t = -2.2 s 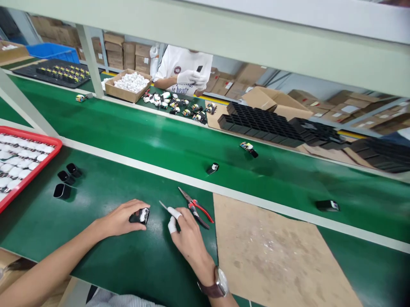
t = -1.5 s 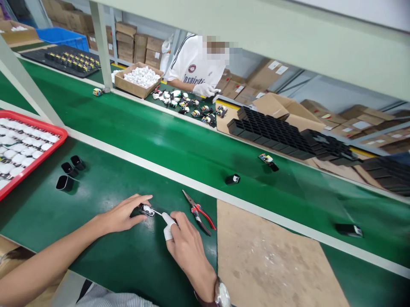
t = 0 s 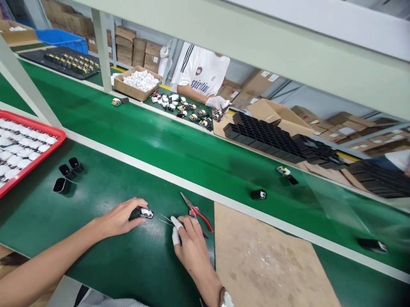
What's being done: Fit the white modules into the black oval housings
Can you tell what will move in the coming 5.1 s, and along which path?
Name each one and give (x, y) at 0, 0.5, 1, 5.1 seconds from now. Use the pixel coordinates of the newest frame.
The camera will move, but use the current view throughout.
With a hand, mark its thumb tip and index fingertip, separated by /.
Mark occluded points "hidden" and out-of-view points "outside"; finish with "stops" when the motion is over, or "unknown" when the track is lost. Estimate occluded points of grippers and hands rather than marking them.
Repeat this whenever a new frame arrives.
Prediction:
black oval housing with white module: (142, 213) (139, 214) (142, 215) (242, 215)
metal tweezers: (170, 223) (188, 225) stops
left hand: (142, 218)/(146, 206) (142, 220)/(145, 205) (144, 219)/(145, 208) (76, 186)/(77, 171)
right hand: (178, 228)/(170, 217) (151, 221)/(145, 210) (160, 225)/(152, 215) unknown

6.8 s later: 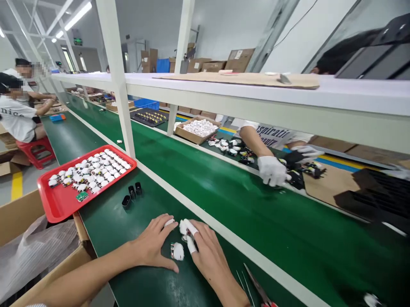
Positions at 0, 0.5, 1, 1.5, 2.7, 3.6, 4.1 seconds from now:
black oval housing: (127, 202) (127, 202) (141, 221) (186, 263) (190, 273) (194, 276) (194, 185)
white module: (189, 237) (216, 294) (212, 296) (213, 302) (200, 275) (200, 276) (197, 185)
white module: (177, 251) (209, 258) stops
white module: (168, 223) (178, 219) stops
white module: (184, 226) (194, 227) stops
left hand: (177, 264)/(178, 223) (167, 219)/(168, 200) (142, 230)/(139, 228) (186, 275)/(201, 257) (189, 284)/(206, 253) (190, 281)/(193, 284) (195, 191)/(192, 191)
right hand: (197, 240)/(184, 222) outside/(217, 283) outside/(205, 283) outside/(215, 288) (205, 298)/(204, 272) (208, 294)/(202, 273) (212, 275)/(214, 255)

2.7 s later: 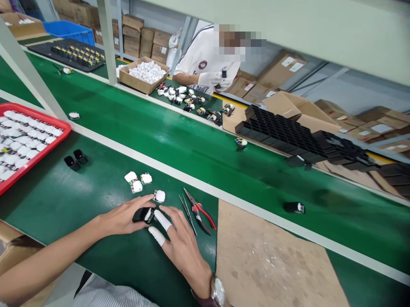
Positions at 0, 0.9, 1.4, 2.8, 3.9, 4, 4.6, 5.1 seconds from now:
black oval housing: (143, 215) (147, 215) (140, 139) (282, 196) stops
black oval housing: (80, 157) (80, 157) (80, 157) (143, 208) (145, 210) (145, 210) (146, 213) (149, 207)
white module: (149, 215) (150, 215) (142, 138) (287, 195) stops
white module: (160, 196) (160, 196) (159, 196) (160, 219) (154, 212) (153, 213) (152, 211) (151, 206)
left hand: (145, 222)/(155, 195) (145, 220)/(147, 222) (143, 145)/(141, 146) (144, 215)/(152, 194) (144, 214)/(152, 193) (144, 214)/(152, 193) (145, 220)/(154, 196) (145, 218)/(150, 219)
right hand: (156, 226)/(153, 210) (158, 222)/(153, 211) (162, 206)/(163, 193) (165, 225)/(162, 211) (159, 221)/(154, 213) (159, 221)/(154, 215) (156, 223)/(153, 221) (155, 221)/(150, 209)

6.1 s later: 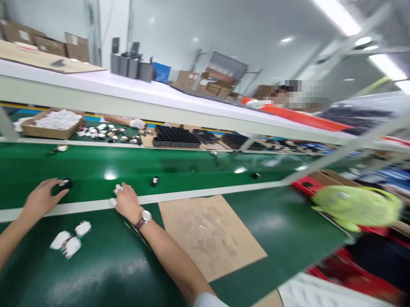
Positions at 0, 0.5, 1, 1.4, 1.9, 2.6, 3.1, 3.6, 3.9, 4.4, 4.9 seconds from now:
black oval housing: (63, 186) (71, 189) (84, 194) stops
black oval housing: hidden hidden (72, 265) (95, 266) (94, 269) (95, 273) (98, 271) (98, 272) (100, 271) (95, 268) (99, 270)
metal tweezers: (132, 235) (132, 235) (132, 235) (132, 235) (132, 235) (132, 235) (132, 235) (132, 235) (132, 235) (131, 233) (111, 259)
white module: (65, 182) (73, 185) (86, 190) stops
white module: (118, 189) (116, 212) (114, 243) (113, 245) (106, 245) (89, 270) (86, 270) (88, 269) (87, 267) (91, 266) (92, 265)
right hand: (115, 200)/(118, 192) (111, 236)/(107, 237) (115, 251)/(113, 230) (117, 251)/(113, 234) (119, 250)/(111, 237) (107, 272)/(100, 256) (109, 271)/(101, 275) (105, 277)/(99, 271) (97, 280)/(93, 276) (137, 244)/(133, 235) (125, 269)/(115, 270)

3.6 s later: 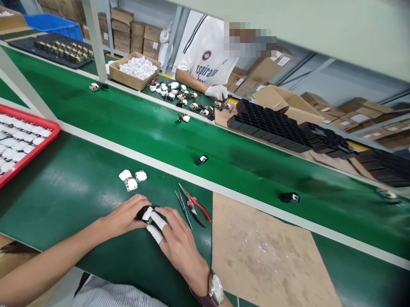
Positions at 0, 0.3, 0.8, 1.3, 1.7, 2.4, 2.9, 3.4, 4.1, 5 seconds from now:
black oval housing: (144, 213) (146, 212) (146, 217) (148, 214) (148, 212) (144, 209) (144, 209) (141, 209) (146, 211) (148, 158)
metal tweezers: (184, 209) (184, 209) (181, 203) (162, 215) (161, 213) (160, 217) (161, 212) (160, 211) (168, 217) (175, 208)
white module: (148, 214) (148, 211) (153, 218) (151, 213) (150, 211) (146, 208) (146, 208) (143, 207) (150, 211) (151, 158)
left hand: (147, 221)/(152, 207) (149, 221)/(153, 207) (144, 218)/(147, 217) (150, 219)/(152, 199) (152, 223)/(152, 199) (145, 216)/(154, 196) (145, 216)/(154, 196) (145, 216)/(153, 197) (146, 218)/(150, 208) (141, 163)/(140, 163)
right hand: (156, 226)/(152, 218) (148, 222)/(145, 217) (184, 215)/(181, 205) (172, 230)/(163, 224) (172, 228)/(163, 225) (173, 229)/(164, 233) (174, 225)/(165, 226) (174, 224)/(163, 226) (175, 222)/(167, 213) (187, 225)/(175, 215)

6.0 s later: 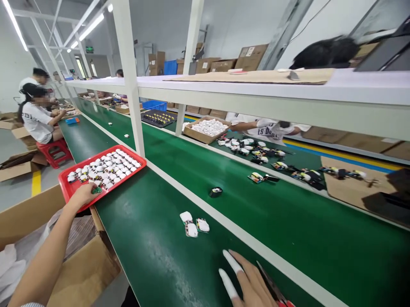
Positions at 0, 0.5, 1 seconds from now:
left hand: (100, 191)/(96, 189) (107, 195)/(105, 194) (109, 197)/(108, 198)

